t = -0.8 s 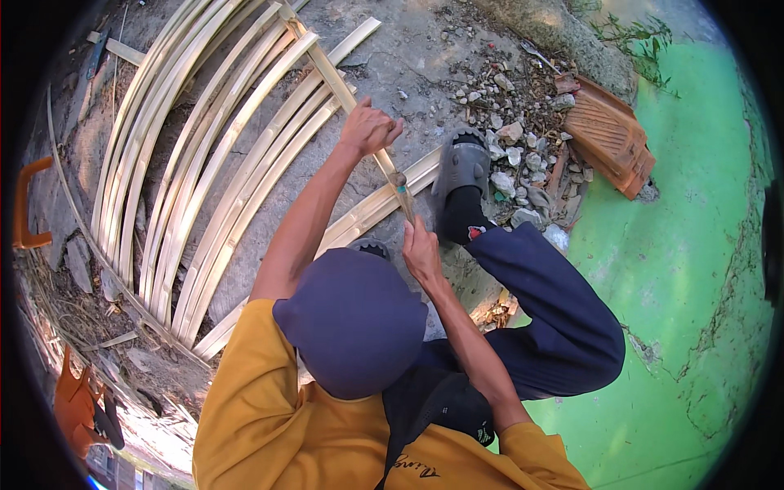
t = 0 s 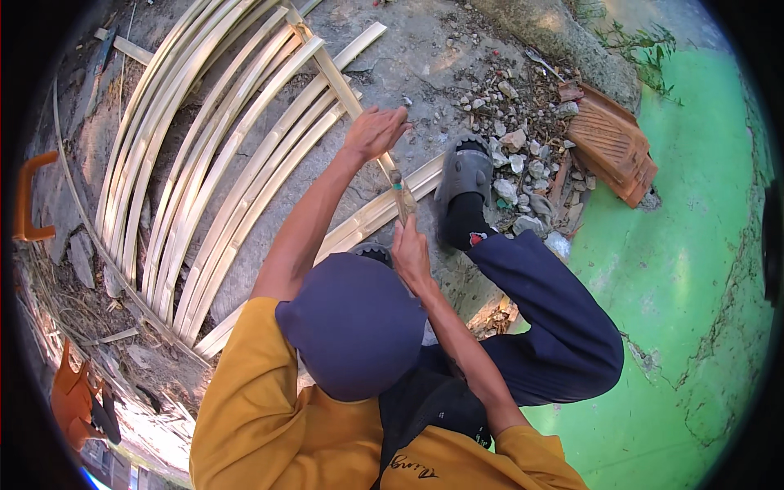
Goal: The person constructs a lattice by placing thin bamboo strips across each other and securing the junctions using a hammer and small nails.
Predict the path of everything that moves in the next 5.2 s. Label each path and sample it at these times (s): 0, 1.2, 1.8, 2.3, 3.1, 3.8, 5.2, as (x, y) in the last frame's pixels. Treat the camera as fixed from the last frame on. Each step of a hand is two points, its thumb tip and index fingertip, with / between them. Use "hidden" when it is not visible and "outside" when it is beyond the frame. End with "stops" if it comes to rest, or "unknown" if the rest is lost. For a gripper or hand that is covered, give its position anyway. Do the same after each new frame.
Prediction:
small hammer with green band: (399, 197) (401, 195) (414, 194) (402, 198) (400, 195) (411, 189) (433, 217)
left hand: (410, 122)/(399, 118) (405, 122)/(396, 119) (400, 120)/(396, 117) (397, 115)/(397, 113) (393, 116)/(393, 113) (398, 117)/(397, 114) (392, 192)/(394, 184)
right hand: (400, 217)/(406, 214) (401, 215)/(406, 217) (405, 213)/(409, 209) (403, 211)/(407, 210) (406, 210)/(409, 206) (420, 203)/(425, 212) (426, 228)/(430, 238)

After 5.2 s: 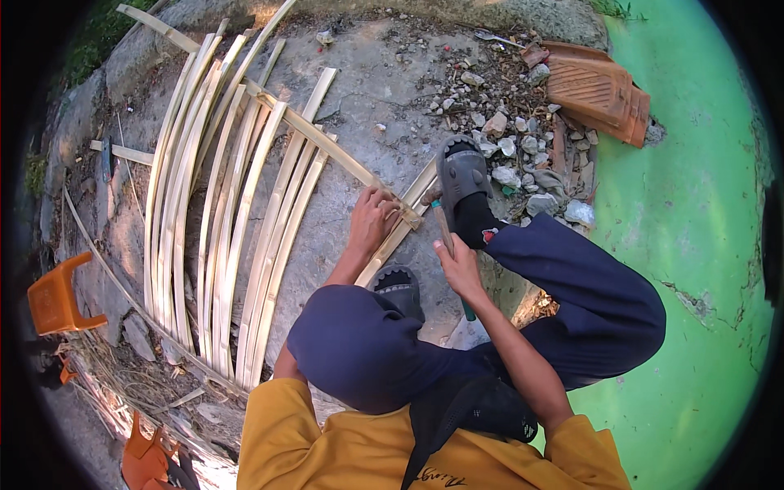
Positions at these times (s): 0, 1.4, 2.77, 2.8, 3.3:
small hammer with green band: (442, 225) (425, 208) (434, 232) (431, 233) (420, 234)
left hand: (399, 213)/(399, 205) (385, 222)/(378, 210) (382, 139)/(378, 135) stops
right hand: (438, 238)/(446, 246) (432, 223)/(438, 227) (432, 244)/(438, 244) (432, 246)/(438, 246) (427, 250)/(433, 253)

